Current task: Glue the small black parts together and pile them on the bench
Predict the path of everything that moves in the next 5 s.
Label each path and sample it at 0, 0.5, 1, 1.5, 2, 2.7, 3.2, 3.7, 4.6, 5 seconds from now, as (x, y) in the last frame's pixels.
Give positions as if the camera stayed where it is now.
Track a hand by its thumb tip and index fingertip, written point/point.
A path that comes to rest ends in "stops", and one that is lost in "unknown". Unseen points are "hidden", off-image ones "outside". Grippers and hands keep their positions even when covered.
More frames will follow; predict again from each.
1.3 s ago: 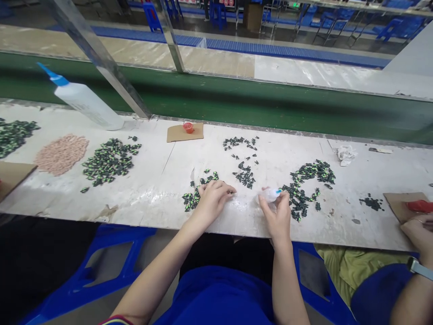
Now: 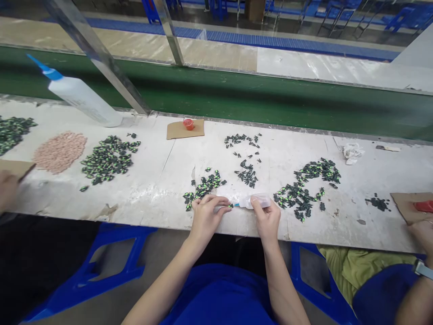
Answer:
small glue bottle with blue nozzle: (256, 202) (255, 202) (256, 203) (256, 202) (269, 194) (262, 195) stops
small black and green part: (231, 206) (232, 206) (232, 205) (232, 205) (230, 206) (230, 206) (231, 206) (236, 211) (250, 223) (254, 223)
tiny black piece: hidden hidden hidden hidden hidden (248, 206) (241, 209) (238, 211) (251, 223) (255, 223)
left hand: (228, 206)/(229, 205) (228, 205)/(228, 205) (229, 206)/(229, 205) (228, 206)/(228, 204) (233, 190)/(236, 187) (241, 199)/(244, 203) (227, 207)/(231, 204) (230, 209)/(236, 211) (248, 225)/(251, 225) (252, 226)/(254, 228)
right hand: (253, 197)/(252, 204) (251, 197)/(251, 203) (253, 197)/(253, 203) (253, 198)/(253, 204) (262, 198)/(274, 194) (246, 213)/(251, 206) (244, 210)/(241, 209) (239, 213)/(236, 211) (251, 227)/(258, 220) (254, 224)/(262, 221)

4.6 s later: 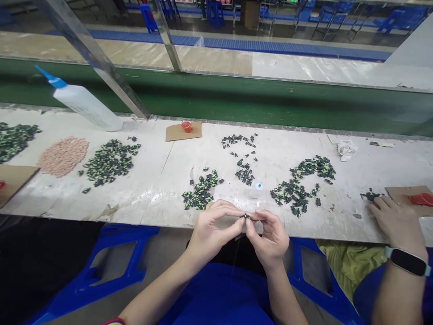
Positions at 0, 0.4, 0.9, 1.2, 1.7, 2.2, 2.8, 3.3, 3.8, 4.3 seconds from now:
small glue bottle with blue nozzle: (257, 190) (257, 190) (257, 190) (257, 190) (261, 203) (262, 201) (256, 201) stops
small black and green part: (246, 217) (250, 217) (270, 210) hidden hidden hidden hidden hidden hidden hidden
left hand: (244, 219)/(246, 218) (248, 220)/(250, 222) (248, 213)/(250, 201) (220, 184)/(224, 182) (229, 197)/(233, 198) (228, 203)/(231, 199) stops
right hand: (247, 221)/(253, 213) (250, 218)/(258, 216) (275, 212)/(275, 207) (269, 197)/(278, 189) (251, 207)/(257, 199) (256, 204)/(257, 199) (252, 197)/(251, 201) stops

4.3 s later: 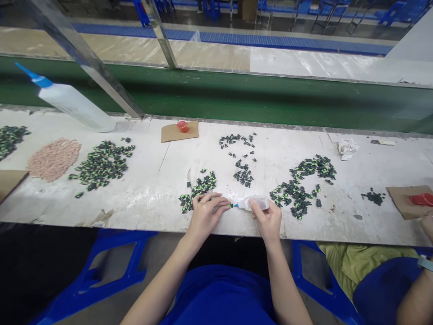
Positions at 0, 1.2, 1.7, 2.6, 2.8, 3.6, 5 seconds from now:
small black and green part: (231, 206) (231, 206) (231, 207) (232, 209) (233, 209) (237, 229) hidden
left hand: (227, 205)/(229, 203) (232, 178)/(238, 178) (238, 224)/(240, 230) (226, 206)/(232, 207) (228, 211)/(232, 210) (232, 232)/(236, 232) (204, 188)/(208, 186)
right hand: (251, 200)/(250, 206) (249, 200)/(259, 190) (239, 226)/(239, 219) (236, 210)/(234, 209) (236, 212)/(235, 210) (241, 232)/(243, 222) (285, 202)/(291, 194)

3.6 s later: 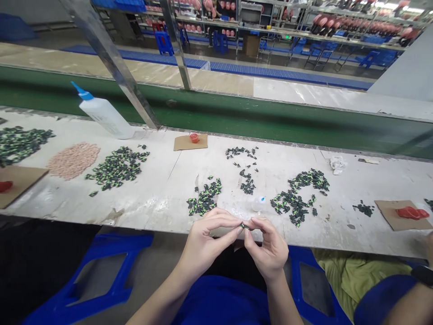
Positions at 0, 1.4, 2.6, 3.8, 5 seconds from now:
left hand: (239, 229)/(243, 228) (210, 193)/(214, 192) (232, 211)/(234, 207) (233, 210)/(233, 209) (236, 195)/(237, 195)
right hand: (246, 231)/(249, 220) (284, 208)/(288, 202) (258, 205)/(259, 211) (257, 204)/(258, 213) (256, 206)/(269, 208)

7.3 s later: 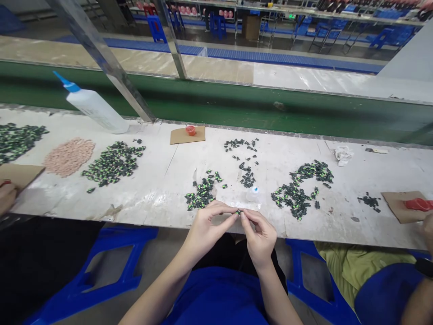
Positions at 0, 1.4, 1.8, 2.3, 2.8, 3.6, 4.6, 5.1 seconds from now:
small glue bottle with blue nozzle: (253, 194) (253, 194) (253, 194) (258, 199) (259, 203) (255, 202) (255, 202) (269, 201)
left hand: (236, 215)/(239, 213) (244, 219)/(246, 216) (223, 188)/(226, 187) (228, 201)/(232, 202) (229, 206)/(231, 197) stops
right hand: (242, 216)/(239, 214) (248, 220)/(243, 216) (272, 201)/(277, 193) (248, 203)/(254, 195) (258, 200)/(258, 207) (254, 197)/(255, 206) (255, 197)/(256, 208) (268, 199)/(268, 200)

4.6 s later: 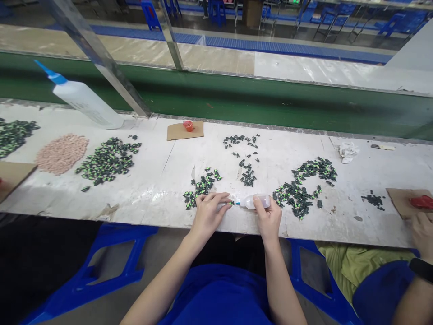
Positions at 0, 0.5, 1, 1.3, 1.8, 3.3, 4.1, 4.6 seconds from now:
small glue bottle with blue nozzle: (256, 202) (271, 201) (261, 201) stops
small black and green part: (232, 203) (233, 203) (232, 204) (232, 204) (232, 204) (243, 222) (245, 225) (245, 226)
tiny black piece: hidden hidden hidden hidden (240, 209) (245, 221) hidden hidden
left hand: (228, 204)/(229, 197) (231, 204)/(233, 197) (241, 165)/(244, 166) (237, 179)/(243, 182) (228, 206)/(231, 201) (239, 222)/(244, 222) (236, 223)/(245, 223) (234, 221)/(247, 225)
right hand: (255, 196)/(257, 207) (269, 198)/(269, 199) (253, 205)/(275, 194) (249, 215)/(256, 210) (240, 212)/(238, 211) (244, 225)/(244, 223) (244, 225)/(250, 215) (242, 226)/(251, 224)

